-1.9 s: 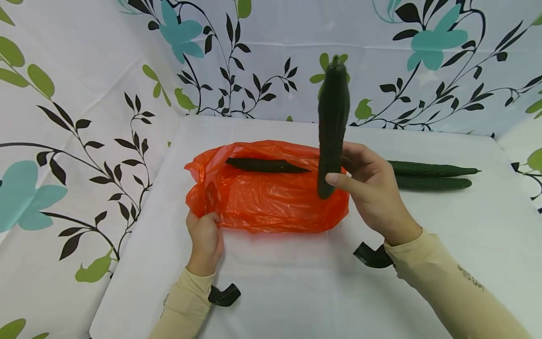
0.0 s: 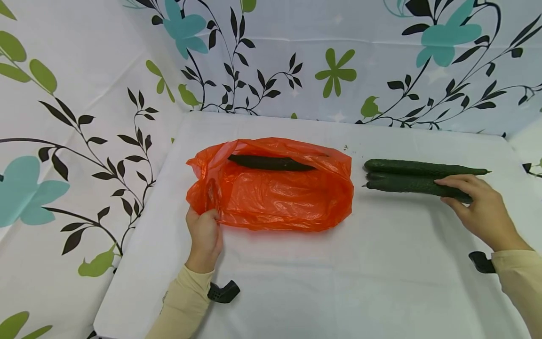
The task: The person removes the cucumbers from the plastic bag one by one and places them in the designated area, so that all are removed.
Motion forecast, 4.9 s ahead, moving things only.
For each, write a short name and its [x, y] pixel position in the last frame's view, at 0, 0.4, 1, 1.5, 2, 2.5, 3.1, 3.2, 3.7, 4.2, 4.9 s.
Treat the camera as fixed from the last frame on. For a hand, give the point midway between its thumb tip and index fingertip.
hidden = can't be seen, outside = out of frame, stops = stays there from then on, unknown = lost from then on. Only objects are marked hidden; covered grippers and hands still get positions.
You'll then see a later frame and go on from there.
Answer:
dark green cucumber: [421, 187] [421, 193] [422, 193] [423, 194] [432, 197] stops
right hand: [435, 191] [434, 195] [434, 197] [431, 198] [420, 187] [397, 182] [340, 171] [328, 170] [280, 178] [250, 188] [259, 165]

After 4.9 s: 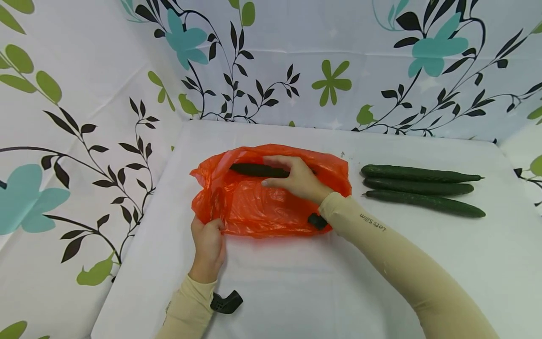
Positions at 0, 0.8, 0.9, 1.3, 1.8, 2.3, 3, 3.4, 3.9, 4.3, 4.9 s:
dark green cucumber: [268, 171] [274, 170] [275, 170] [276, 171] [277, 171] [276, 173] [263, 181] [258, 194] [250, 200] [246, 195] [265, 161]
red plastic bag: [269, 193] [271, 192] [271, 191] [271, 191] [271, 191] [271, 193] [271, 195] [268, 202] [265, 186] [264, 182] [266, 195]
right hand: [258, 171] [274, 169] [276, 169] [278, 172] [280, 172] [281, 173] [277, 179] [274, 189] [268, 196] [265, 194] [275, 184]

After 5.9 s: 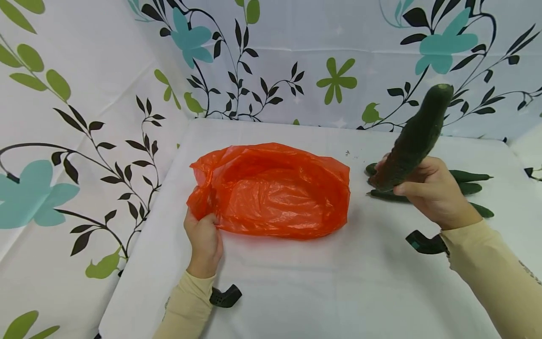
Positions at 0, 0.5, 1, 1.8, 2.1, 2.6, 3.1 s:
dark green cucumber: [415, 139] [428, 170] [426, 200] [425, 213] stops
right hand: [381, 170] [428, 191] [436, 208] [441, 219] stops

